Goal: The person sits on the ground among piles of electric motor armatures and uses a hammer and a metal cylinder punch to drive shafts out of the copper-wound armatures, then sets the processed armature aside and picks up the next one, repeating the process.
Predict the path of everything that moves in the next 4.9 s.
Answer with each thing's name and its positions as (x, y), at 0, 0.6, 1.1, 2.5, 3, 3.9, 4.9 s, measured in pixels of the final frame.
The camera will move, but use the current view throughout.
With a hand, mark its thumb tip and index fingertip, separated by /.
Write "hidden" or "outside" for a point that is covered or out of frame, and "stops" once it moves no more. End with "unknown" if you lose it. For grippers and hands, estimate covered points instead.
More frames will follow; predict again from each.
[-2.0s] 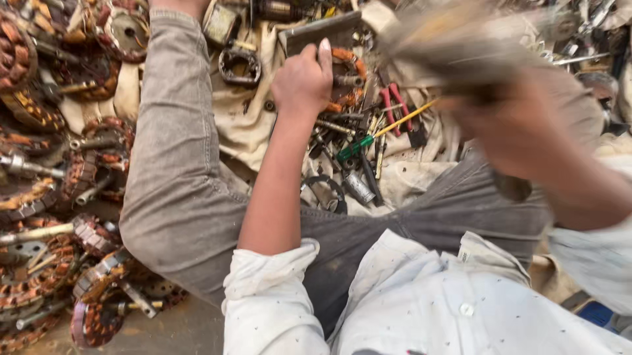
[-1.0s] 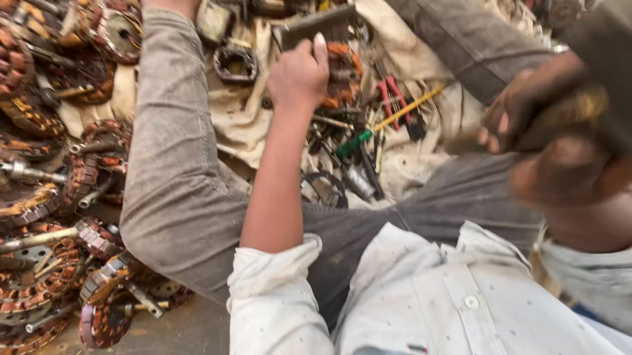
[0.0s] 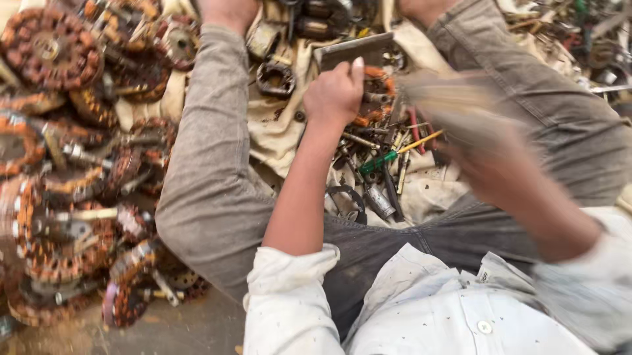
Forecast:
steel hammer with wooden handle: (462, 118) (410, 111) (497, 166) (425, 91) stops
orange copper-wound armature with dark core: (369, 96) (367, 95) (404, 142) (306, 123) (305, 110) (303, 99) hidden
shiny hollow steel cylinder: (379, 201) (379, 201) (379, 201) (379, 201) (375, 162) (367, 89) (364, 90)
left hand: (358, 62)/(347, 81) (358, 63)/(346, 80) (399, 115)/(375, 129) (307, 96)/(282, 109) (289, 89)/(278, 102) (275, 71)/(283, 85) (145, 143)/(129, 149)
right hand: (443, 150)/(440, 118) (396, 121)/(406, 82) (503, 189)/(482, 175) (423, 169)/(410, 147) (378, 209)/(365, 201) (376, 89)/(380, 62) (400, 114)/(404, 83)

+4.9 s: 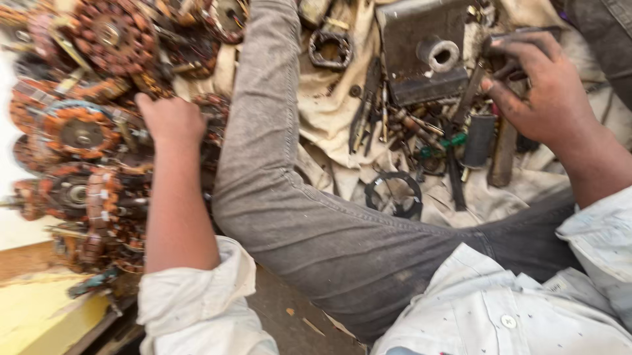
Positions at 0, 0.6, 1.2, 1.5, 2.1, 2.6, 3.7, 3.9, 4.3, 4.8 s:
small copper-wound armature with brass-colored shaft: hidden (252, 69) (491, 77) (447, 70) (451, 77) (445, 97) (451, 88) (458, 87) (455, 85) (456, 170)
armature with double ring of copper coils: (103, 200) (103, 200) (103, 200) (103, 200) (103, 200) (103, 200) (103, 200) (103, 200) (103, 200) (144, 167)
left hand: (200, 116)/(186, 121) (202, 49)/(226, 49) (443, 71)/(423, 80) (422, 48)/(416, 46) (436, 73)/(415, 67) (465, 148)/(441, 39) (445, 118)/(450, 42) (435, 138)/(445, 46) (436, 67)/(430, 60) (212, 98)/(179, 95)
right hand: (484, 89)/(496, 47) (449, 134)/(461, 63) (512, 72)/(525, 35) (473, 61)/(476, 45) (465, 61)/(473, 45) (466, 77)/(479, 51) (484, 117)/(501, 73) (491, 111)/(510, 93) (495, 120)/(521, 124) (465, 168)/(458, 143)

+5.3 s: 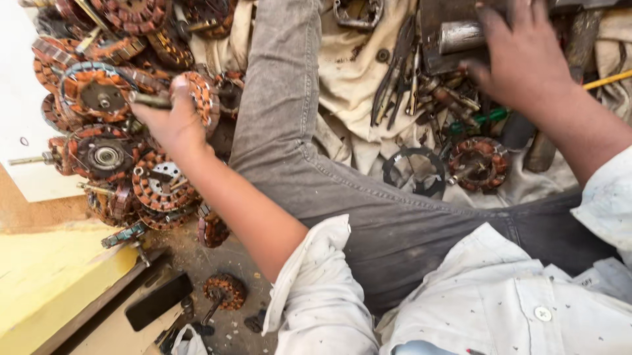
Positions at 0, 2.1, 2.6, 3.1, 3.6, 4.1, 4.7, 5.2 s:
steel hammer with wooden handle: (583, 35) (583, 35) (583, 35) outside (567, 78) (584, 66) outside (576, 62)
armature with double ring of copper coils: (195, 104) hidden hidden (502, 29) (502, 23) stops

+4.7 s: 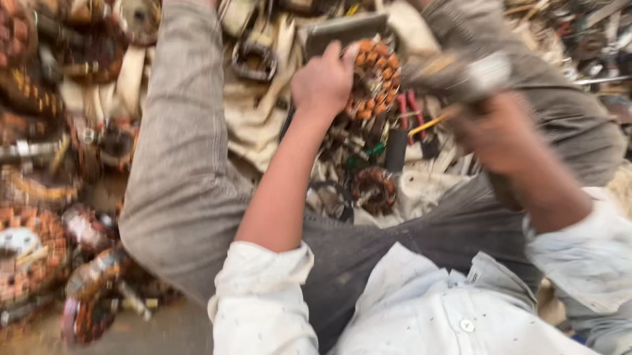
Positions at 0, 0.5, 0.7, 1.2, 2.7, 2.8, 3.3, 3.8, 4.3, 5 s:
steel hammer with wooden handle: (464, 81) (419, 103) (450, 100) (423, 152) (411, 118) (427, 99) (419, 96) stops
armature with double ring of copper coils: (369, 79) (367, 79) (367, 82) (369, 129) (340, 108) (344, 110) (232, 87) hidden hidden hidden
shiny hollow steel cylinder: hidden hidden hidden (319, 94) (284, 94) (289, 93) (292, 98) stops
left hand: (352, 48)/(336, 57) (351, 53)/(337, 57) (357, 51)/(341, 62) (337, 108)/(328, 117) (332, 98)/(316, 101) (334, 116)/(324, 98) (182, 66)/(171, 79) outside (99, 125)/(87, 115) (105, 82)/(84, 65)
right hand: (451, 110)/(455, 95) (410, 130)/(409, 103) (434, 125)/(437, 93) (431, 178)/(426, 118) (408, 141)/(416, 109) (423, 123)/(440, 86) (407, 143)/(414, 91) (402, 140)/(404, 100) (403, 147)/(404, 110) (393, 137)/(398, 108)

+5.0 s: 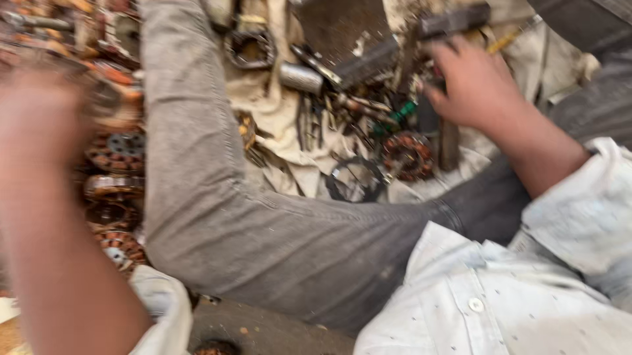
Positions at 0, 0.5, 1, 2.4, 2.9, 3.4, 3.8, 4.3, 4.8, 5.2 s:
steel hammer with wooden handle: (451, 30) (451, 30) (451, 30) (451, 30) (451, 30) (453, 110) (460, 27) (625, 107) (622, 126) outside
thick copper-wound armature with cream insulation: (99, 94) (213, 69) (287, 80) (376, 66) (370, 65) (367, 65) (366, 43) (370, 42) stops
left hand: (124, 112)/(103, 100) (199, 124)/(199, 108) (260, 107)/(273, 99) (388, 88)/(343, 70) unknown
right hand: (426, 89)/(429, 50) (330, 92)/(313, 60) (284, 102)/(264, 65) unknown

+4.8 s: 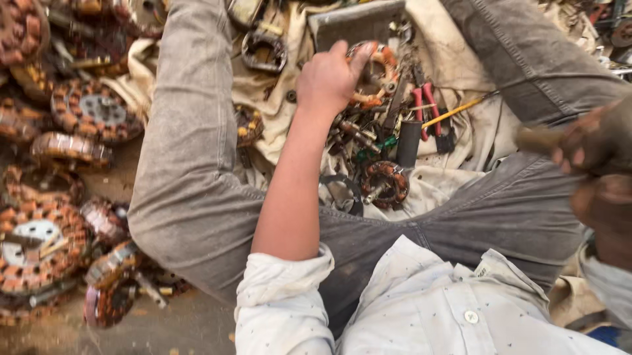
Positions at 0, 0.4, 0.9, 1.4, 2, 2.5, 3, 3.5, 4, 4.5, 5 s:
steel hammer with wooden handle: (607, 138) (625, 82) (581, 172) (568, 152) (429, 102) (430, 99) (436, 94) (424, 105) (410, 99) (409, 97) (470, 77)
thick copper-wound armature with cream insulation: (369, 74) (369, 74) (368, 72) (369, 73) (371, 71) (371, 71) (372, 72) (369, 72) (365, 76) (363, 74) (380, 104)
left hand: (369, 46)/(343, 59) (370, 48)/(345, 60) (369, 47)/(344, 59) (366, 46)/(346, 55) (366, 42)/(344, 55) (367, 40)/(346, 55) (369, 44)/(346, 55) (363, 43)/(342, 59) (356, 41)/(343, 62) (351, 45)/(338, 68) (382, 80)/(353, 92)
right hand: (491, 162)/(549, 83) (512, 151)/(572, 50) (541, 160)/(607, 69) (512, 148)/(546, 85) (436, 136)/(444, 100) (439, 136)/(443, 105) (442, 124)/(449, 117) (427, 128)/(426, 72) (414, 126)/(420, 66) (401, 114)/(406, 77) (437, 97)/(442, 79)

